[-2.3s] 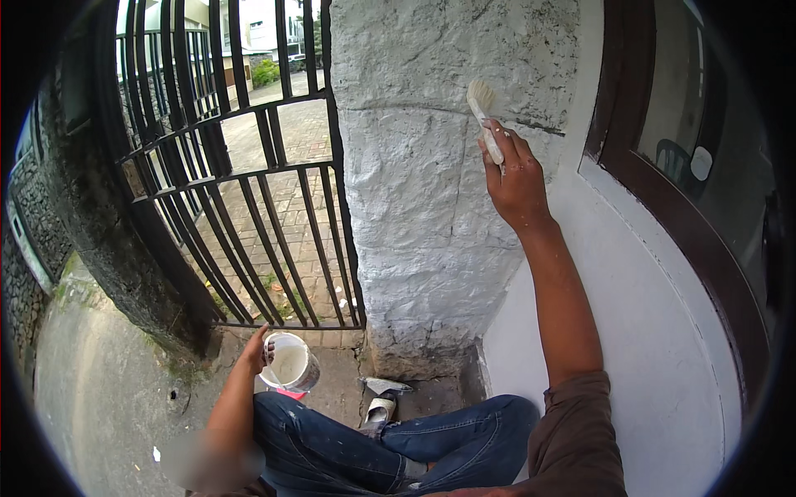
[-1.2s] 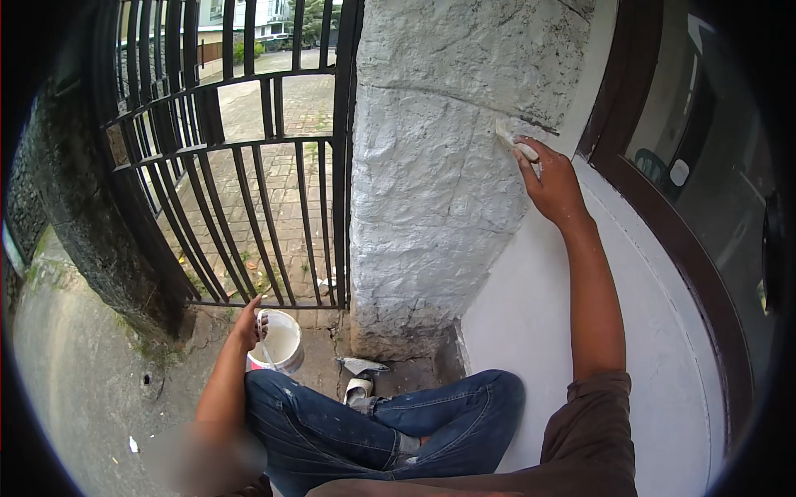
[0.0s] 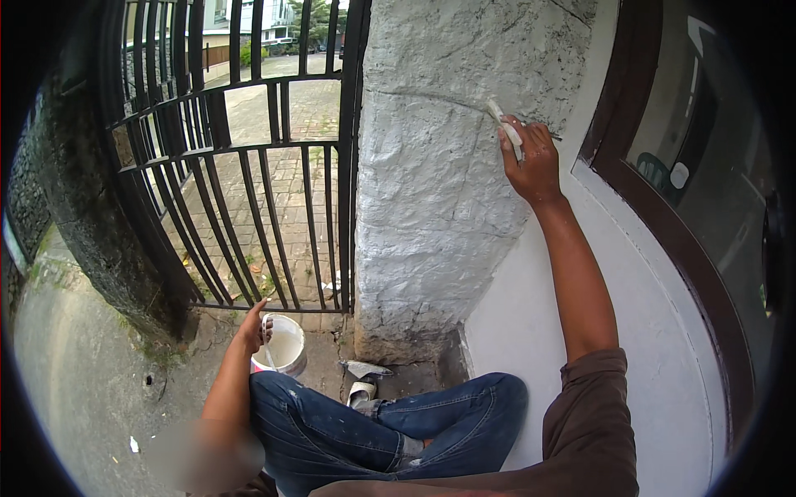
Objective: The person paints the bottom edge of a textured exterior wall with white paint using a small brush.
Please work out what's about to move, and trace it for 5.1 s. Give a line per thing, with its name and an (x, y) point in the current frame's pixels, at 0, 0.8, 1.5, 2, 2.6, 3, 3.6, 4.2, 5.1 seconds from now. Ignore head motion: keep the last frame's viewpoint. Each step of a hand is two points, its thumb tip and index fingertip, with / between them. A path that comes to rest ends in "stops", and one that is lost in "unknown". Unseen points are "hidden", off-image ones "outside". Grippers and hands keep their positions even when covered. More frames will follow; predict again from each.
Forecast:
small white paintbrush: (504, 121) (493, 99) (481, 97) (508, 69) (507, 252) (427, 316) (415, 334) (388, 365) hidden
white paint bucket with handle: (280, 344) (280, 343) (277, 338) (279, 340) (281, 345) (315, 346) (373, 352) (366, 357) (370, 361)
left hand: (265, 296)/(272, 321) (263, 295)/(271, 319) (262, 290)/(270, 311) (262, 291)/(268, 314) (272, 301)/(276, 325) (299, 301)/(309, 325) (352, 323)/(366, 340) (351, 320)/(370, 344) (365, 330)/(375, 351)
right hand: (504, 137)/(505, 117) (510, 126)/(503, 103) (484, 114)/(481, 94) (522, 70)/(515, 67) (518, 267)/(513, 257) (433, 321)/(431, 310) (415, 333)/(416, 328) (386, 369)/(380, 361) (378, 380)/(382, 381)

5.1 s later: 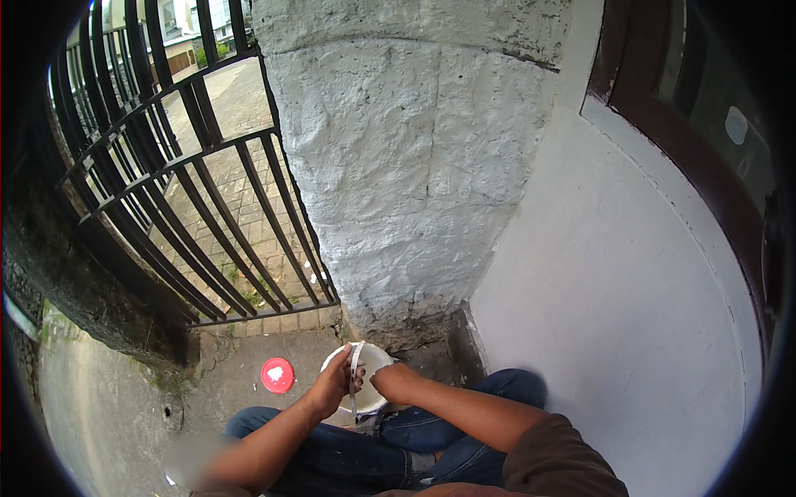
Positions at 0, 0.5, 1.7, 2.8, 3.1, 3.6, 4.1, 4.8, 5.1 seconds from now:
small white paintbrush: hidden hidden (382, 363) (569, 85) (544, 56) (534, 90) (543, 81) (522, 85) (552, 75)
white paint bucket with handle: (358, 379) (367, 380) (345, 368) (336, 378) stops
left hand: (346, 345)/(363, 365) (357, 354)/(378, 372) (299, 328)/(346, 342) (277, 329)/(339, 343) (282, 329)/(342, 345) (287, 329)/(344, 345) stops
right hand: (378, 388)/(382, 387) (376, 386)/(381, 390) (398, 347)/(395, 352) (602, 112)/(592, 105) (554, 90)/(556, 68) (539, 116)/(536, 87) (552, 96)/(552, 81) (529, 113)/(526, 88) (564, 104)/(563, 86)

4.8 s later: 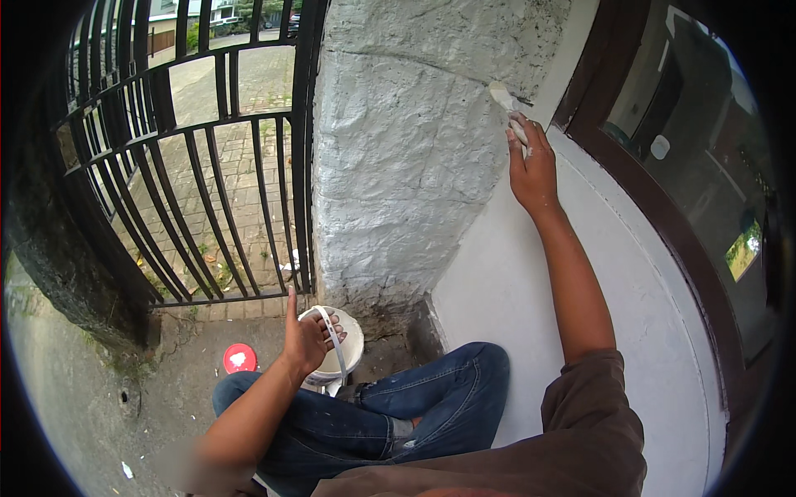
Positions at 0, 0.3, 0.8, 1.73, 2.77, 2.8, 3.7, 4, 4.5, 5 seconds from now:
small white paintbrush: (511, 113) (532, 109) (520, 113) (528, 107) (546, 103) (545, 101) (544, 102) (544, 108) (555, 72) (551, 108)
right hand: (513, 132)/(513, 116) (537, 130)/(538, 117) (524, 129)/(523, 116) (533, 119)/(532, 110) (552, 103)/(555, 98) (550, 104)/(553, 98) (553, 100)/(555, 99) (545, 109)/(547, 105) (550, 82)/(553, 73) (557, 107)/(551, 105)

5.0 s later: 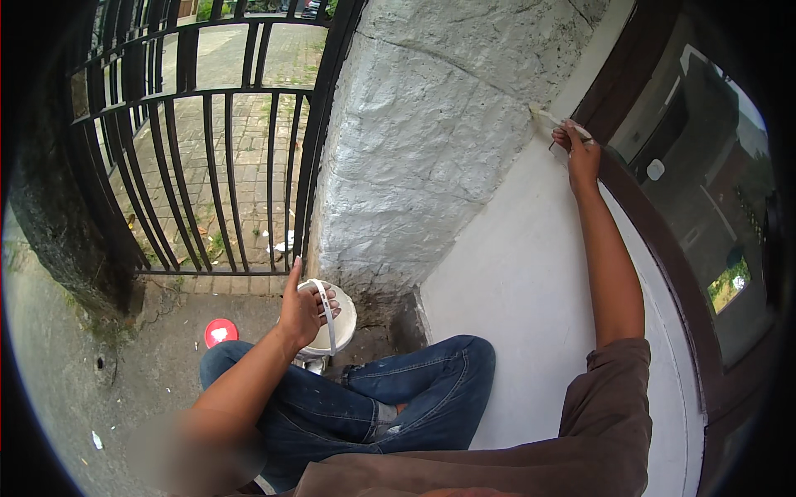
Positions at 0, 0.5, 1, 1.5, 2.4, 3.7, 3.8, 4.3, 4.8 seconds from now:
small white paintbrush: (560, 123) (560, 122) (576, 69) (559, 119) (394, 285) (364, 307) stops
white paint bucket with handle: (323, 319) (324, 319) (323, 322) (325, 320) (335, 317) (341, 323) (346, 322) (340, 326) (359, 334)
left hand: (295, 261)/(329, 286) (296, 260)/(330, 286) (293, 263)/(328, 289) (296, 263)/(332, 289) (306, 273)/(333, 298) (330, 279)/(344, 302) (330, 278)/(346, 301) (340, 284)/(358, 312) (342, 293)/(368, 324)
right hand: (565, 122)/(560, 121) (566, 124)/(561, 120) (583, 77)/(577, 70) (570, 118)/(561, 117) (399, 279)/(396, 283) (369, 303)/(366, 302) (367, 308)/(366, 305) (355, 343)/(360, 339) (355, 351)/(358, 351)

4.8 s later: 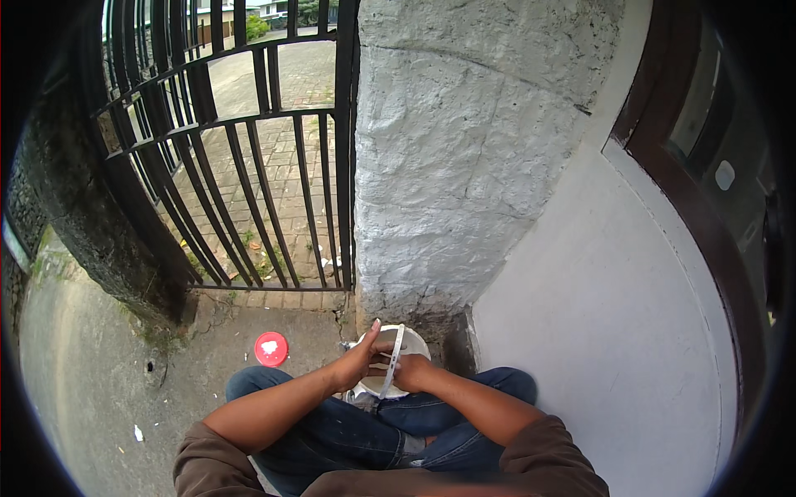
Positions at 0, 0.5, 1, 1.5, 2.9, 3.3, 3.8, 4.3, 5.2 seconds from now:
small white paintbrush: (395, 331) (393, 330) (391, 326) (384, 354) (394, 337) (391, 340) (383, 337) (388, 342) (388, 344)
white paint bucket with handle: (391, 362) (372, 346) (357, 333) (361, 350) (351, 344) (354, 344) (356, 334) (363, 340) (362, 342)
left hand: (372, 321)/(403, 350) (333, 290)/(384, 320) (315, 282)/(369, 312) (323, 290)/(374, 320) (306, 289)/(363, 311) (307, 292)/(361, 312) (315, 295)/(362, 317) (322, 298)/(363, 323) (321, 299)/(362, 323)
right hand: (392, 374)/(396, 374) (403, 319)/(401, 325) (408, 314)/(403, 321) (380, 352)/(383, 345) (404, 324)/(400, 331) (400, 332)/(397, 335) (391, 335)/(389, 336) (392, 349)/(385, 340) (389, 351)/(384, 343)

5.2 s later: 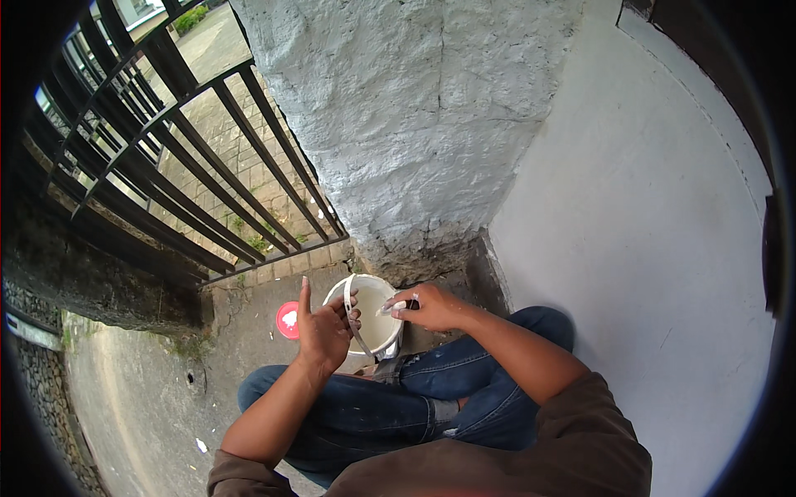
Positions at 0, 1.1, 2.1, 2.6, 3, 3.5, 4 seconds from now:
small white paintbrush: (394, 308) (499, 132) (478, 142) (495, 125) (482, 154) (489, 159) (501, 153)
left hand: (303, 282)/(359, 293) (300, 278)/(341, 287) stops
right hand: (396, 317)/(391, 307) (538, 157)/(525, 140) (490, 176)/(492, 156) (507, 166)/(508, 143) (497, 188)/(496, 168) (492, 195)/(491, 181) (502, 188)/(501, 176)

